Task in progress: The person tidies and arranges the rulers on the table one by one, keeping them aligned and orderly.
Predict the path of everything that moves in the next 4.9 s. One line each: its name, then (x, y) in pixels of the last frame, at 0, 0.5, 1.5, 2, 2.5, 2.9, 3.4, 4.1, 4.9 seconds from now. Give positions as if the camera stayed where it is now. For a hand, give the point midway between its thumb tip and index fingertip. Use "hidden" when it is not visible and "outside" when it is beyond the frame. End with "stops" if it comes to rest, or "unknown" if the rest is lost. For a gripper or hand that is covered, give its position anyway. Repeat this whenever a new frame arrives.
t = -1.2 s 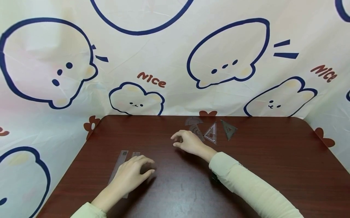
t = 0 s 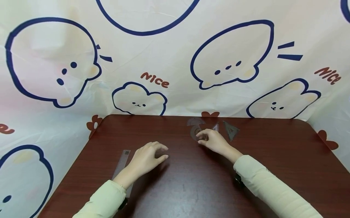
left hand: (164, 153) (170, 148) (181, 139) (187, 138) stops
right hand: (194, 139) (199, 138) (201, 133) (199, 132) (197, 131) stops

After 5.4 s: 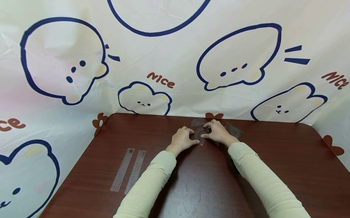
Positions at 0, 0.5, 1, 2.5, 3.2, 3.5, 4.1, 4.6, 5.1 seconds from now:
left hand: (193, 137) (193, 137) (191, 137) (189, 139) (188, 138) stops

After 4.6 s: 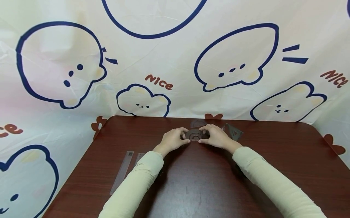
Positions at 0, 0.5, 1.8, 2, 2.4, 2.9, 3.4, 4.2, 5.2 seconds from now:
larger clear gray protractor with arc markings: (195, 135) (194, 137) (189, 142) (188, 143) (185, 145) (182, 149) (179, 154) (172, 163) (164, 173)
left hand: (186, 136) (185, 138) (180, 144) (179, 145) (176, 147) (173, 151) (169, 155) (162, 165) (156, 175)
right hand: (195, 136) (194, 138) (190, 144) (189, 145) (187, 147) (184, 151) (181, 156) (174, 165) (166, 174)

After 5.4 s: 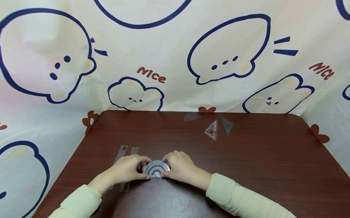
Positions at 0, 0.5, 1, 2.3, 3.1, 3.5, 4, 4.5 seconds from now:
larger clear gray protractor with arc markings: (156, 169) (154, 173) (152, 178) (151, 181) stops
left hand: (148, 171) (145, 175) (142, 177) (140, 180) (149, 166) (150, 160) (153, 155) (160, 150)
right hand: (158, 169) (155, 172) (154, 177) (153, 179) (160, 170) (164, 163) (170, 153) (181, 149)

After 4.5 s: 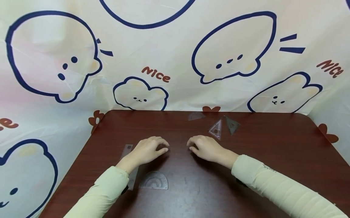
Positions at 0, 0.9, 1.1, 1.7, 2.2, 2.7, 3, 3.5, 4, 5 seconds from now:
left hand: (165, 149) (174, 131) (177, 130) (181, 126) (186, 124) (187, 121) (187, 118) (188, 116) (189, 116) (189, 120)
right hand: (185, 148) (196, 133) (197, 131) (198, 123) (198, 120) (199, 119) (198, 118) (196, 116) (197, 116) (195, 119)

